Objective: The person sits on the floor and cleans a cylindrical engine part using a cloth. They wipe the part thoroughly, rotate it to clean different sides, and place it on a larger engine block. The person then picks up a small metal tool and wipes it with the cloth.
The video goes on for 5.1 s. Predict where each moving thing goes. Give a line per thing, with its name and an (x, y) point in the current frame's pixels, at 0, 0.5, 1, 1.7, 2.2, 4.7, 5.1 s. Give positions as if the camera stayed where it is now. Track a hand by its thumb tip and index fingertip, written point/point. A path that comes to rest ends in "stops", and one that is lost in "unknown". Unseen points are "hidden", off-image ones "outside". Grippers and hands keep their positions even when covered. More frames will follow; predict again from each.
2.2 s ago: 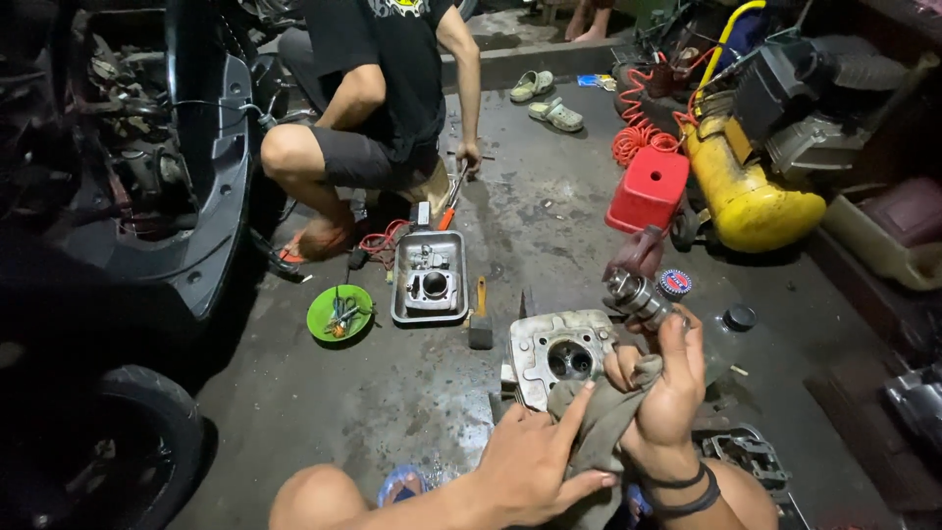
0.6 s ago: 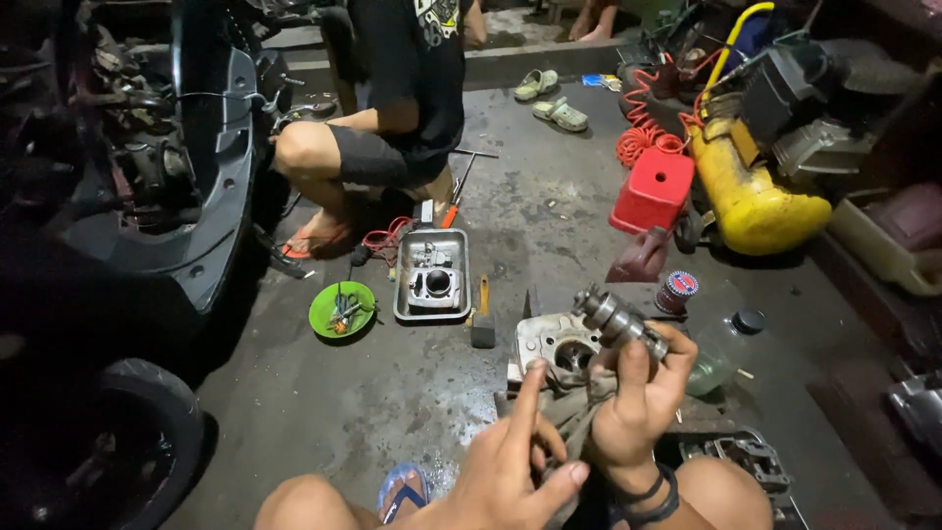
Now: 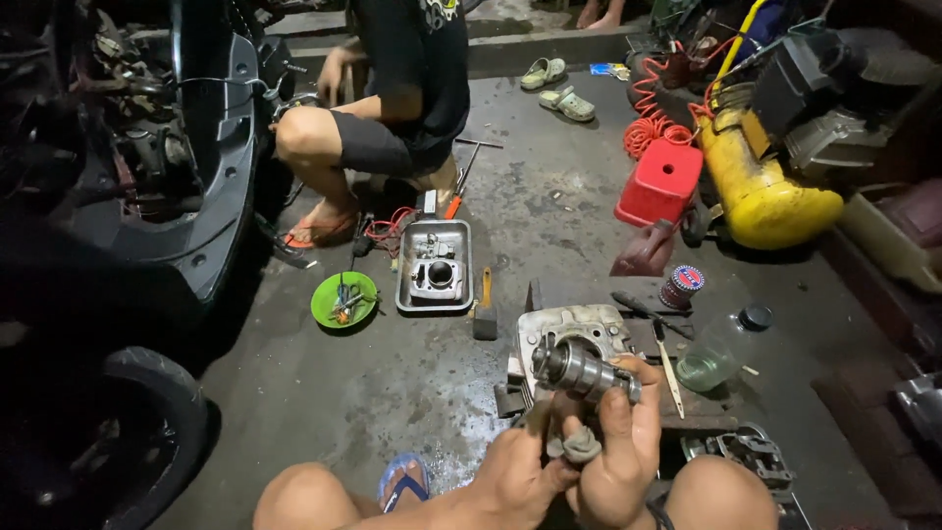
steel camshaft: (583, 371) (604, 333) (609, 325) (578, 345) (593, 338) (635, 427) (626, 429)
grey cloth rag: (574, 445) (554, 428) (540, 441) (538, 464) (501, 449) hidden (552, 519)
left hand: (576, 461)/(571, 404) (567, 466)/(567, 434) (532, 424)/(541, 398) (524, 416)/(548, 394) (503, 384)/(491, 408) unknown
right hand: (612, 396)/(615, 364) (625, 357)/(640, 332) (629, 343)/(641, 321) (586, 369)/(613, 340) (600, 360)/(629, 332) (649, 464)/(647, 433) (639, 460)/(637, 433)

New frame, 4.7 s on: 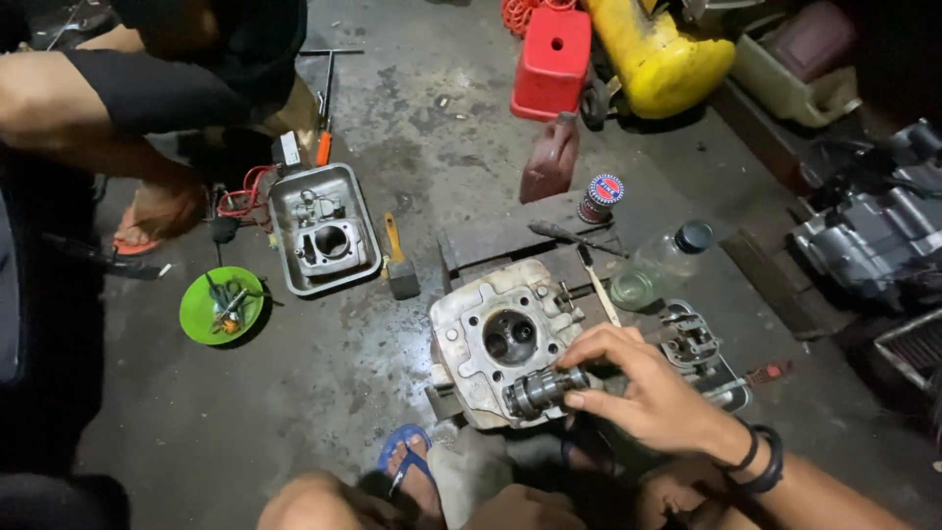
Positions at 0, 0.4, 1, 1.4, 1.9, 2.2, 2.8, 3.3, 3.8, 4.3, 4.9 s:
steel camshaft: (548, 389) (538, 397) (565, 398) stops
grey cloth rag: hidden (490, 478) (512, 474) (636, 464) (633, 468) (627, 479) (666, 468) (636, 448) (660, 435) (640, 476) outside
right hand: (572, 403)/(565, 370) (562, 404)/(554, 375) (707, 492)/(671, 383) (670, 420)/(648, 416) (670, 388)/(658, 386) (652, 478)/(653, 472) (701, 422)/(703, 425) (672, 435)/(675, 422) (738, 396)/(738, 388) (660, 486)/(687, 486) outside/(680, 529)

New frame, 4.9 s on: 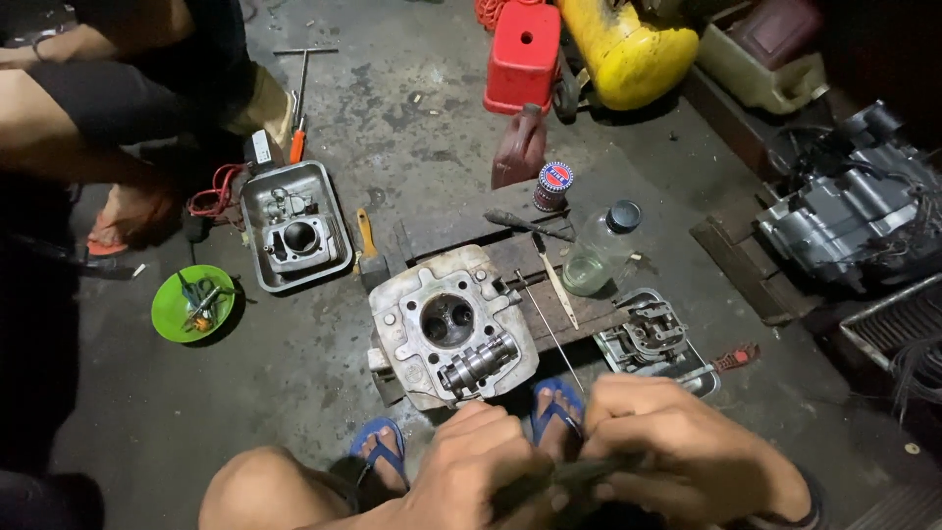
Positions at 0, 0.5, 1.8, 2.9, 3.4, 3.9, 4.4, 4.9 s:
grey cloth rag: (571, 483) (572, 461) (571, 461) (540, 415) (525, 391) (510, 390) (528, 388) (539, 380)
left hand: (562, 493)/(535, 485) (564, 482)/(565, 451) (535, 445)/(545, 434) (496, 406)/(503, 390) (474, 389)/(474, 369) (464, 381)/(468, 362) (463, 370)/(461, 353) (461, 388)/(488, 326)
right hand: (592, 489)/(601, 480) (582, 483)/(582, 465) (575, 448)/(579, 436) (578, 393)/(587, 380) (583, 366)/(596, 345) (574, 378)/(575, 352) (610, 356)/(604, 349) (619, 338)/(605, 321)

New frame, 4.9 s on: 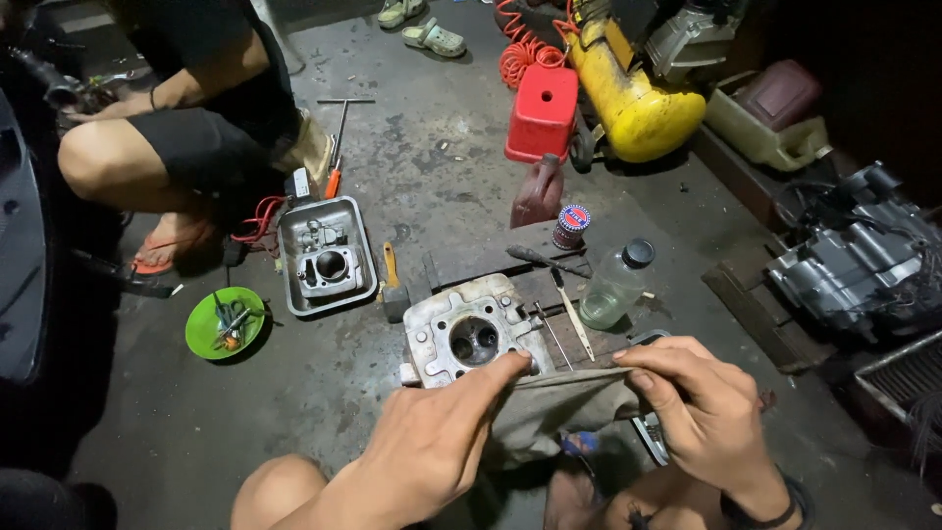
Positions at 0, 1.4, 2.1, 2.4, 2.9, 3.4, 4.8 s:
grey cloth rag: (559, 412) (577, 418) (588, 422) (593, 438) (599, 455) (606, 432) (564, 428)
left hand: (487, 415)/(515, 357) (535, 435)/(520, 434) (502, 416)/(523, 355) (504, 448)/(541, 367) (534, 436)/(540, 421) (471, 376)/(468, 338) (521, 394)/(503, 356)
right hand: (635, 378)/(622, 361) (644, 415)/(648, 400) (664, 386)/(656, 374) (644, 397)/(631, 388) (649, 449)/(609, 416) (648, 378)/(615, 365) (569, 378)/(560, 357)

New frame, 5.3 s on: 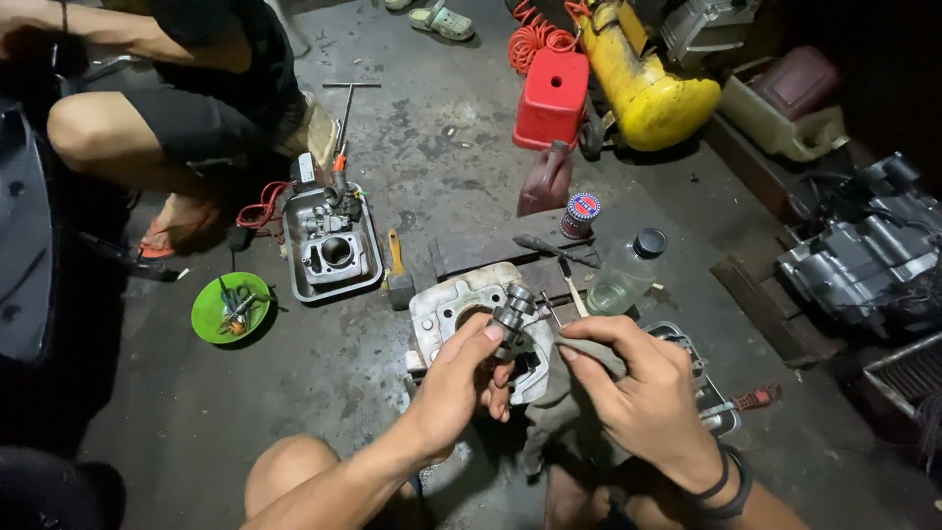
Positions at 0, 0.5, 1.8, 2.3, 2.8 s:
steel camshaft: (509, 322) (508, 317) (517, 338) (514, 335) (511, 348)
grey cloth rag: (567, 405) (545, 391) (553, 411) (551, 411) (565, 417)
left hand: (493, 333)/(497, 350) (507, 329)/(507, 325) (542, 355)/(509, 318) (541, 347)/(513, 316) (544, 372)/(507, 319)
right hand: (572, 358)/(571, 332) (556, 346)/(557, 326) (552, 356)/(542, 293) (557, 358)/(537, 301) (554, 361)/(541, 314)

